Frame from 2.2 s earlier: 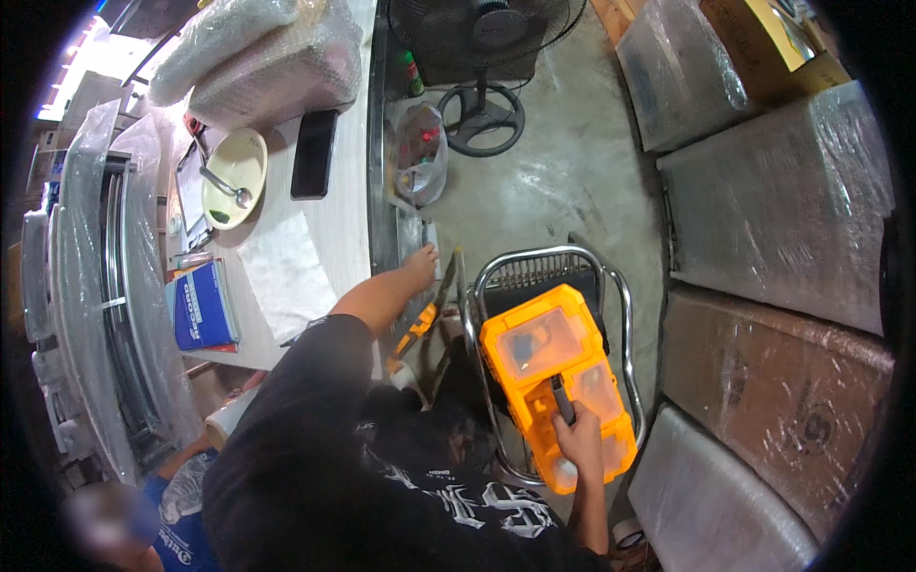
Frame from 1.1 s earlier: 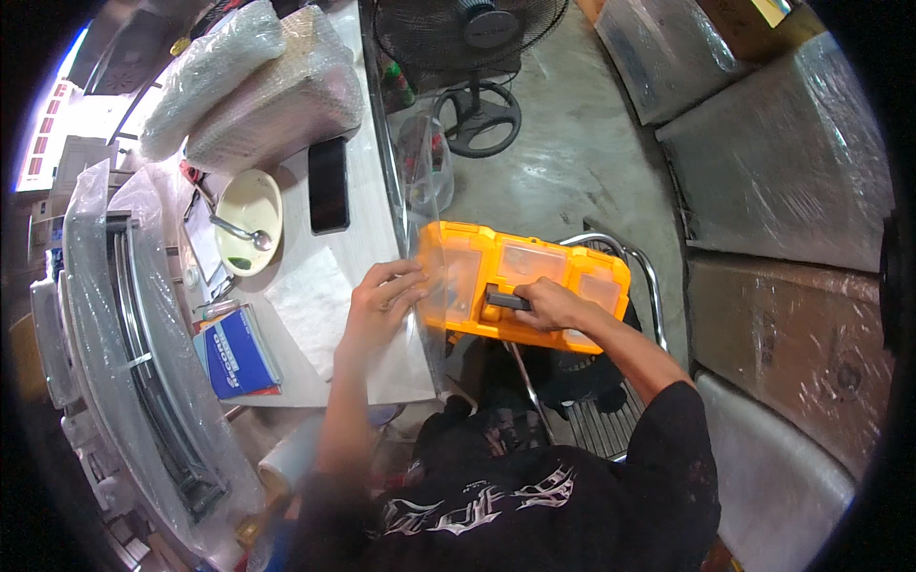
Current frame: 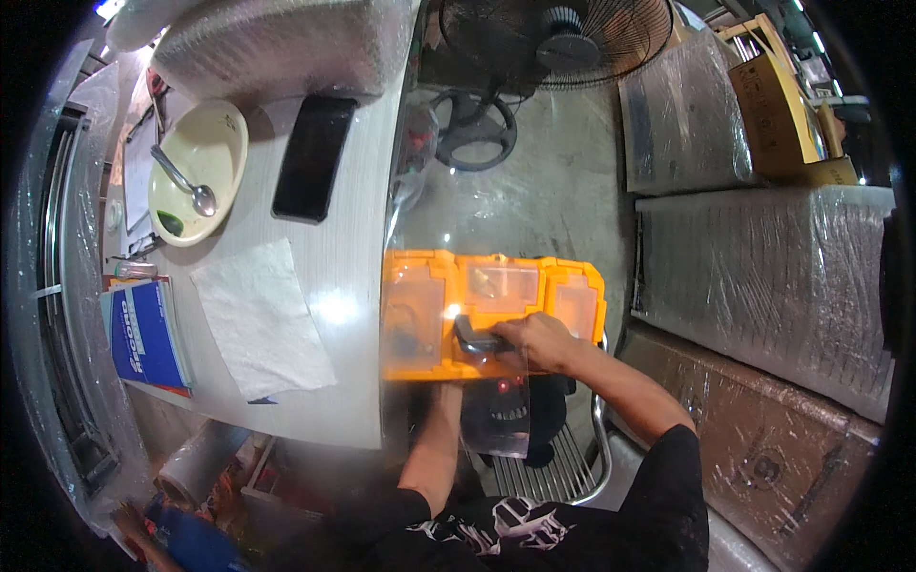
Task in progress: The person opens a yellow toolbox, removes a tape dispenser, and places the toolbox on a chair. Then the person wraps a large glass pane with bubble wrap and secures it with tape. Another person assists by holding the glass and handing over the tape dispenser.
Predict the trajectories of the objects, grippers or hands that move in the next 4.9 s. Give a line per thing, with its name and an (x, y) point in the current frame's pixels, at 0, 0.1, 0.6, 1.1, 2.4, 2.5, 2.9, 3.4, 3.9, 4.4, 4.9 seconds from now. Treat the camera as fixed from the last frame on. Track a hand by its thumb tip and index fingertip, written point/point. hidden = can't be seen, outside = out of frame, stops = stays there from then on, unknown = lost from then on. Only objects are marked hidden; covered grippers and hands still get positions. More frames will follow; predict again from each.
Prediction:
yellow toolbox: (490, 317) (484, 317) (460, 316) (441, 312) (433, 326) (425, 320) (426, 301) (439, 297) (419, 308) (404, 288) (402, 272)
left hand: (439, 326)/(446, 316) (429, 327)/(435, 316) (465, 341)/(477, 331) (474, 324)/(488, 313) (463, 333)/(483, 326) (467, 322)/(488, 317) (479, 327)/(500, 327) (476, 381)/(452, 333) (492, 438)/(484, 391) (515, 439)/(491, 399) (508, 465)/(491, 411)
right hand: (497, 358)/(495, 335) (490, 357)/(487, 334) (448, 353)/(450, 338) (567, 303)/(575, 283) (542, 327)/(534, 313) (540, 314)/(533, 300) (532, 284)/(525, 272) (529, 279)/(522, 268) (515, 285)/(507, 276) (457, 268)/(417, 262) (420, 250)/(393, 243)

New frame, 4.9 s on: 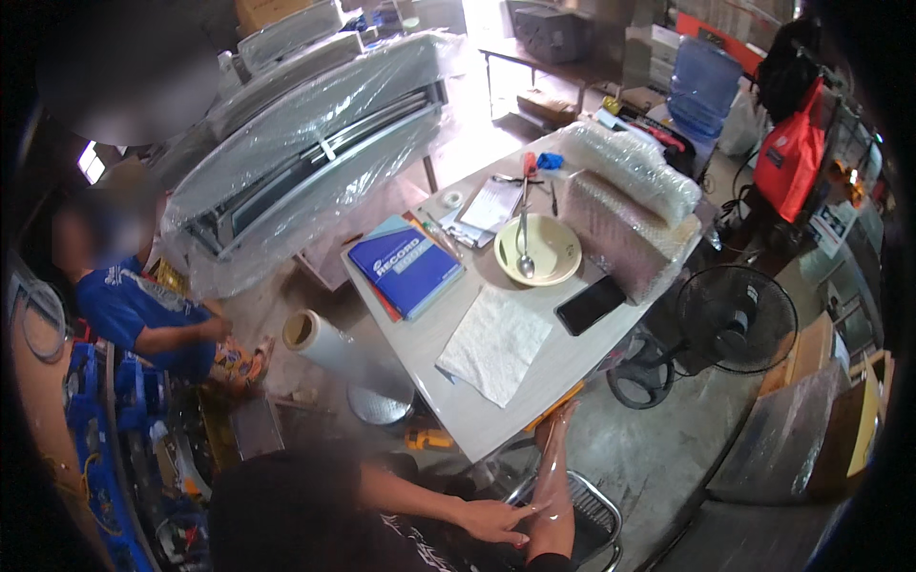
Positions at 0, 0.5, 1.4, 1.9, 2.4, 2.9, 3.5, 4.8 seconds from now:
left hand: (524, 541)/(545, 505) (395, 489)/(418, 468) (226, 372)/(234, 363) (211, 261)/(218, 255) (251, 197)/(261, 188) (343, 92)/(346, 86) (403, 39)/(401, 37) (382, 70)/(375, 76)
right hand: (578, 402)/(562, 388) (542, 488)/(525, 486) (250, 379)/(267, 374) (241, 257)/(257, 255) (281, 214)/(299, 220) (417, 140)/(422, 147) (504, 87)/(503, 93) (455, 67)/(457, 73)

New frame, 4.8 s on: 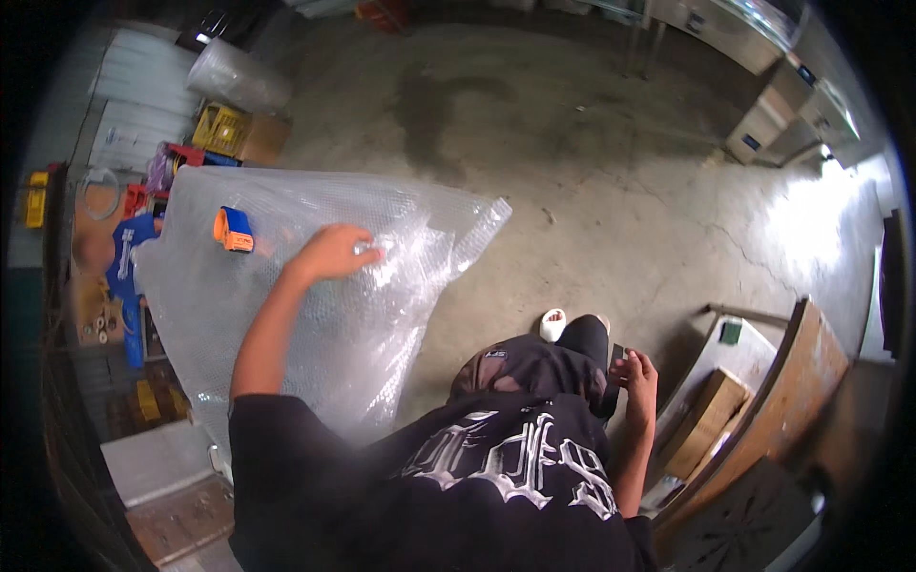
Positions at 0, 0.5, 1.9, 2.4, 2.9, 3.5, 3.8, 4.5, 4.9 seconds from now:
large bubble wrap sheet: (308, 286) (303, 229) (271, 267) (291, 263) (305, 266) (297, 272) (294, 281) (268, 311) (275, 354)
left hand: (375, 250)/(364, 236) (362, 265)/(357, 255) (356, 267)/(335, 259) (324, 268)/(320, 244) (302, 257)/(292, 238) (357, 263)/(313, 262) (356, 255)/(316, 257) (338, 295)/(309, 288) (276, 493)/(256, 499)
right hand: (633, 357)/(625, 356) (473, 191)/(476, 206) (416, 285)/(380, 282) (462, 221)/(465, 226) (460, 211)/(467, 204) (483, 270)/(447, 261) (497, 261)/(491, 255) (510, 236)/(509, 224) (468, 221)/(460, 215)

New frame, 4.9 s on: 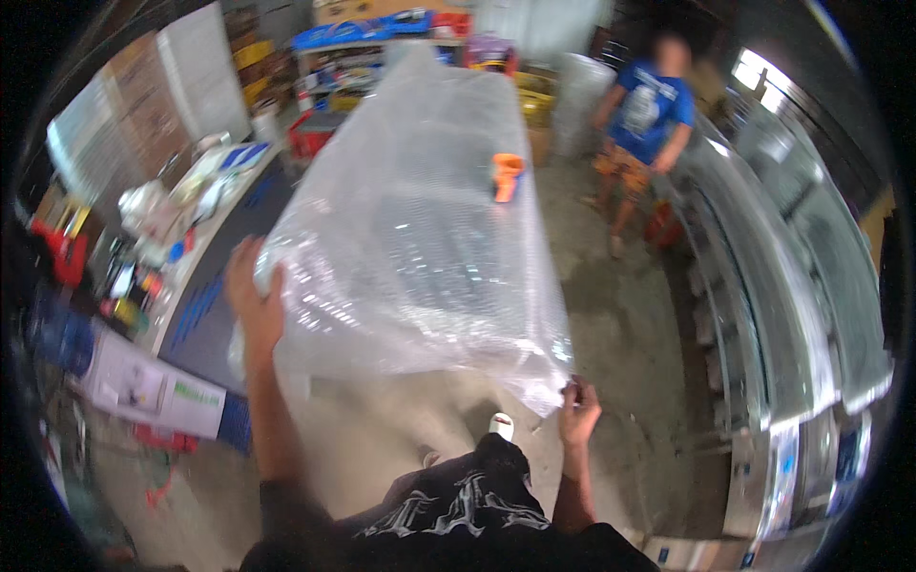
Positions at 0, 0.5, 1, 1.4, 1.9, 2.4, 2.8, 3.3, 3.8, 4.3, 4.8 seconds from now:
large bubble wrap sheet: (422, 250) (363, 220) (364, 211) (387, 237) (386, 234) (398, 230) (415, 239) (415, 247) (407, 266) (407, 266) (417, 246)
left hand: (277, 267)/(259, 241) (238, 248)/(257, 247) (334, 258)/(352, 276) (352, 287)/(356, 303) (331, 314)/(334, 319) (330, 282)/(334, 279) (354, 304)/(363, 287) (345, 301)/(354, 294) (300, 300)/(315, 306) (254, 293)/(261, 289) (227, 185)/(234, 174)
right hand: (570, 387)/(570, 379) (512, 287)/(511, 278) (397, 264)/(406, 251) (266, 240)/(272, 214) (304, 297)/(320, 273) (324, 328)/(350, 307) (327, 333)/(357, 324) (299, 319)/(323, 306) (269, 290)/(310, 267) (392, 371)/(423, 360) (555, 394)/(578, 394)

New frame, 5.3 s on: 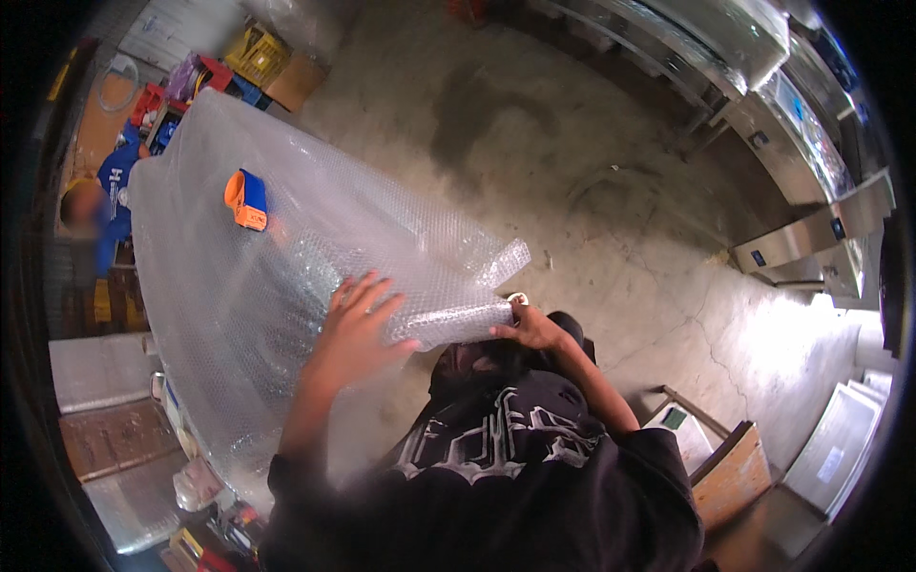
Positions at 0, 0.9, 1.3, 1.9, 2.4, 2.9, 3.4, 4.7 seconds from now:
large bubble wrap sheet: (293, 272) (283, 285) (312, 316) (310, 315) (333, 189) stops
orange and blue tape dispenser: (246, 199) (246, 199) (246, 199) (246, 199) (246, 199) (246, 199) (251, 192) (121, 239)
left hand: (411, 343)/(397, 298) (430, 336)/(408, 326) (408, 322)/(398, 311) (479, 334)/(455, 306) (389, 433)/(357, 436) (329, 530)/(327, 522) (411, 543)/(415, 534) (203, 394)/(211, 392)
right hand: (494, 332)/(503, 312) (518, 314)/(511, 313) (522, 284)/(514, 291) (532, 272)/(533, 285) (483, 193)/(482, 198) (311, 163)/(286, 147) (280, 167)/(259, 152) (135, 240)/(139, 219)

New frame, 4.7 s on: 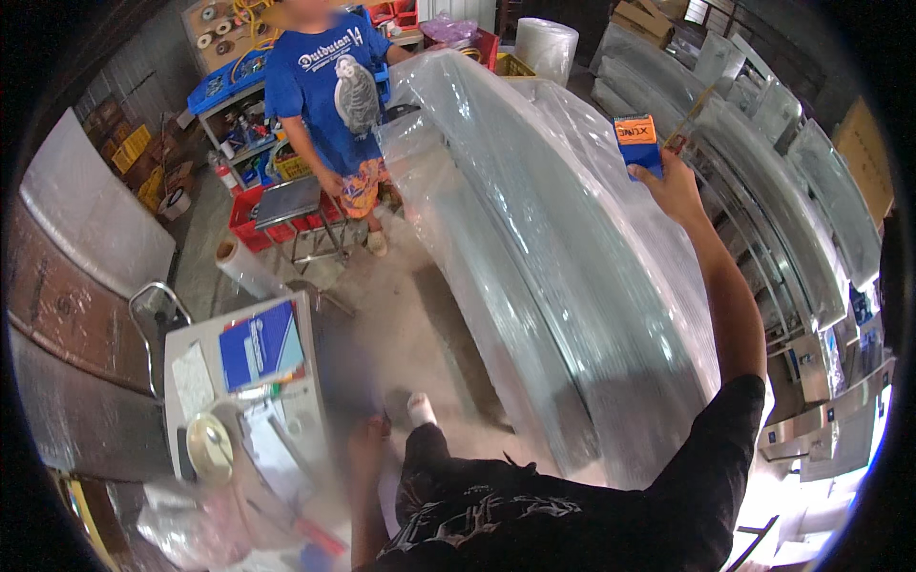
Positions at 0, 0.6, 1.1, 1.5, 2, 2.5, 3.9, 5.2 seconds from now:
large bubble wrap sheet: (565, 272) (565, 272) (565, 272) (565, 272) (423, 110) (468, 118) (508, 169) (508, 219)
orange and blue tape dispenser: (638, 147) (575, 73) (561, 84) (554, 109) (561, 114) stops
left hand: (375, 420)/(382, 420) (349, 175)/(351, 175) (355, 141)/(354, 128) (358, 148)/(356, 119) (385, 94)/(398, 81) (475, 69)/(488, 65) (430, 95)/(453, 98) (416, 177)/(422, 176)
right hand: (634, 171)/(653, 164) (577, 91)/(599, 92) (560, 97)/(579, 100) (557, 121)/(575, 111) (388, 123)/(395, 88) (505, 90)/(524, 90) (421, 204)/(419, 208) (404, 229)/(406, 225)

